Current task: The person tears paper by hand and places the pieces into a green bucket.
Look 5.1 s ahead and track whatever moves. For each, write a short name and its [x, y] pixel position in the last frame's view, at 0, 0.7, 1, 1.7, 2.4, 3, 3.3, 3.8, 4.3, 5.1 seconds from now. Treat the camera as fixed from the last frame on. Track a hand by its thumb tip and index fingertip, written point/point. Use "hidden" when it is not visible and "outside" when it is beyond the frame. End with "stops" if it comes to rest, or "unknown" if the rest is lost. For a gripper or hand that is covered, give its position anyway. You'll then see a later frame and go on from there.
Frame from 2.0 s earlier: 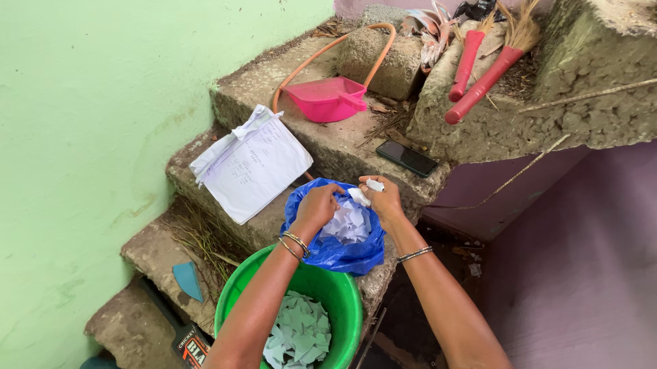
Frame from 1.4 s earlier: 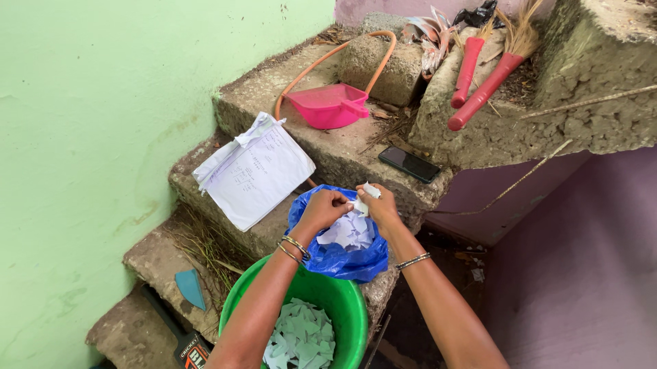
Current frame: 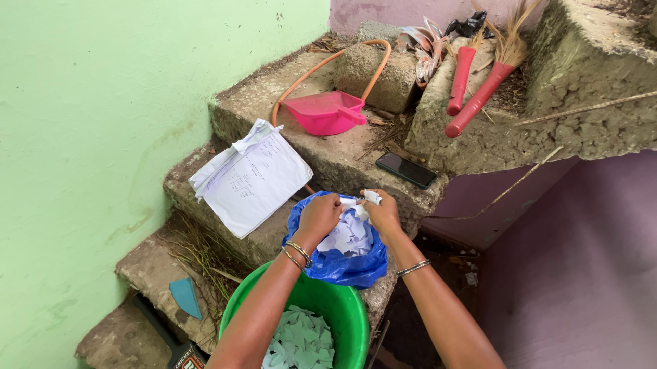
left hand: [345, 208]/[337, 208] [343, 214]/[346, 214] [339, 211]/[343, 212] [346, 211]/[340, 210] [348, 211]/[347, 209] [343, 211]/[339, 210] [345, 210]/[343, 209] [346, 206]/[345, 210] [341, 197]/[338, 197] [346, 207]/[348, 185]
right hand: [364, 203]/[362, 194] [362, 212]/[359, 200] [361, 213]/[357, 200] [360, 213]/[361, 198] [357, 204]/[360, 199] [359, 212]/[353, 203] [351, 214]/[355, 209] [363, 213]/[357, 207] [352, 212]/[358, 211] [363, 203]/[364, 199]

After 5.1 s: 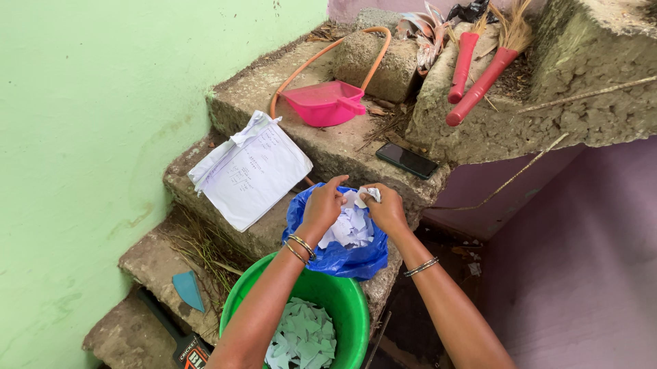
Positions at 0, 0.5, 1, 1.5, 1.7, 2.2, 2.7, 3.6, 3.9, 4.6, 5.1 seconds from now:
small bunch of white paper: [369, 196] [366, 194] [364, 196] [368, 195] [366, 195] [360, 194] [365, 194] [356, 191] stops
left hand: [344, 200]/[347, 177] [344, 204]/[351, 176] [348, 202]/[347, 198] [345, 203]/[347, 200] [346, 209]/[348, 192] [352, 201]/[358, 184] [345, 198]/[344, 197] [339, 199]/[345, 175] [349, 197]/[345, 195] [348, 199]/[343, 197] [347, 196]/[349, 199]
right hand: [361, 195]/[363, 190] [360, 196]/[360, 190] [356, 191]/[364, 193] [360, 191]/[365, 191] [356, 191]/[366, 196] [355, 187]/[356, 203] [363, 191]/[361, 187] [357, 197]/[363, 194] [355, 202]/[359, 198] [354, 199]/[358, 197] [351, 195]/[355, 191]

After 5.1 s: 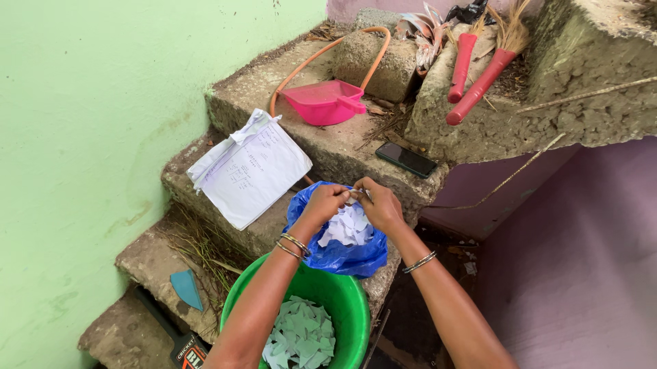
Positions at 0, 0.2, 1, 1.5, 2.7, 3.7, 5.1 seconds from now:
small bunch of white paper: [358, 193] [355, 190] [369, 193] [355, 199] [355, 194] [371, 181] hidden
left hand: [349, 194]/[351, 198] [347, 188]/[352, 192] [344, 198]/[344, 178] [356, 206]/[352, 199] [354, 189]/[355, 195] [331, 187]/[330, 187] [314, 212]/[314, 206]
right hand: [354, 193]/[358, 189] [356, 187]/[359, 184] [355, 196]/[365, 183] [359, 197]/[357, 192] [365, 199]/[362, 196] [374, 180]/[376, 183] [343, 227]/[338, 210]

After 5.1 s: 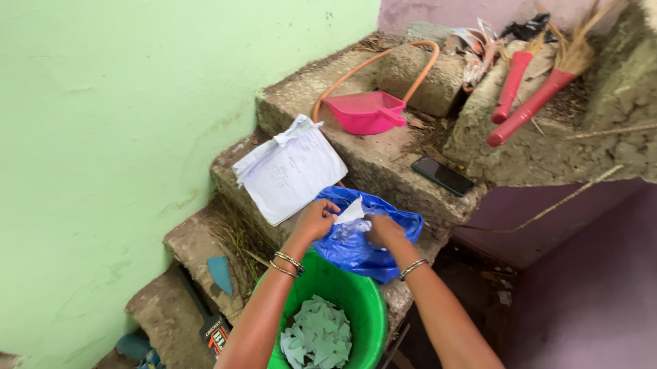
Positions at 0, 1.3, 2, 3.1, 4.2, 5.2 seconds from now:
white paper scrap: [352, 212] [385, 205] [391, 205] [385, 206] [378, 205] [385, 206]
left hand: [337, 217]/[338, 211] [371, 205]/[367, 207] [371, 201]/[372, 194] [377, 207]/[377, 204] [380, 202]/[376, 205] [373, 208]/[376, 197]
right hand: [365, 235]/[362, 218] [376, 208]/[381, 207] [390, 210]/[390, 198] [387, 209]/[382, 206] [380, 213]/[386, 211] [391, 215]/[385, 196]

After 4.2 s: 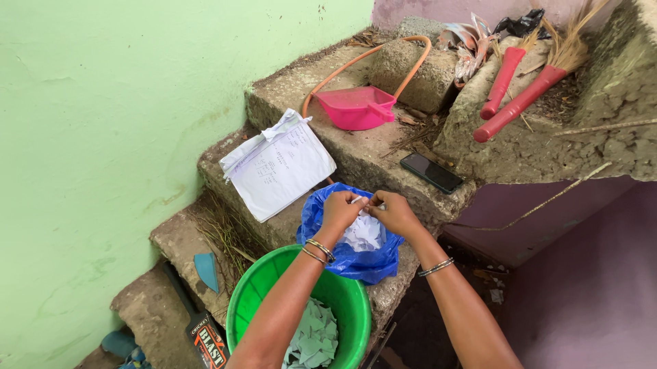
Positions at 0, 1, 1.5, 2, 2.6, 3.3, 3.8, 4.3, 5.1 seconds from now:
white paper scrap: [364, 202] [372, 203] [378, 202] [368, 207] [368, 204] [373, 203] [345, 210] hidden hidden
left hand: [367, 199]/[363, 201] [360, 205]/[364, 194] [361, 203]/[362, 201] [375, 217]/[369, 215] [365, 206]/[362, 210] [358, 205]/[361, 197] [340, 215]/[343, 209] [283, 298]/[285, 295] [303, 305]/[303, 303]
right hand: [366, 210]/[373, 208] [378, 212]/[372, 193] [376, 206]/[377, 188] [369, 200]/[373, 199] [370, 205]/[371, 205] [382, 206]/[377, 197] [351, 208]/[349, 206] [297, 311]/[302, 316] [288, 345]/[284, 342]

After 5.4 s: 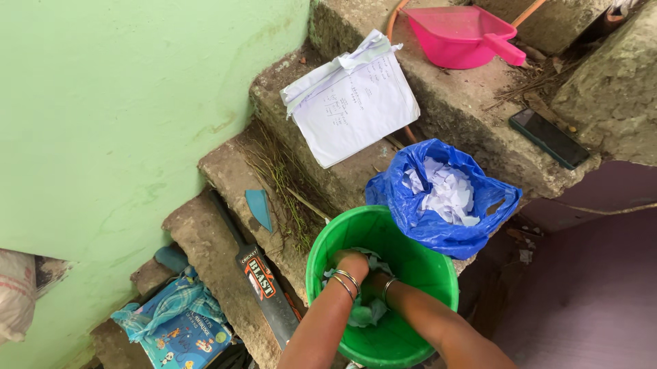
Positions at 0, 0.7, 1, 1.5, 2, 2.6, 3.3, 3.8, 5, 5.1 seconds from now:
handful of torn white paper: [368, 269] [373, 282] [379, 277] [446, 222] [472, 174] [482, 174] [490, 179] [482, 168] stops
left hand: [359, 268]/[355, 264] [368, 236]/[378, 232] [390, 205]/[396, 200] [451, 177]/[451, 165] [475, 178]/[474, 161] [469, 164]/[466, 159] [488, 166]/[478, 160] [474, 163]/[468, 169] [453, 172]/[462, 150] [454, 174]/[463, 146]
right hand: [363, 285]/[357, 277] [381, 277]/[369, 265] [394, 274]/[383, 264] [450, 224]/[450, 212] [484, 181]/[483, 169] [489, 177]/[493, 168] [485, 178]/[494, 167] [490, 178]/[498, 172] [500, 168]/[498, 158] [501, 170]/[498, 156]

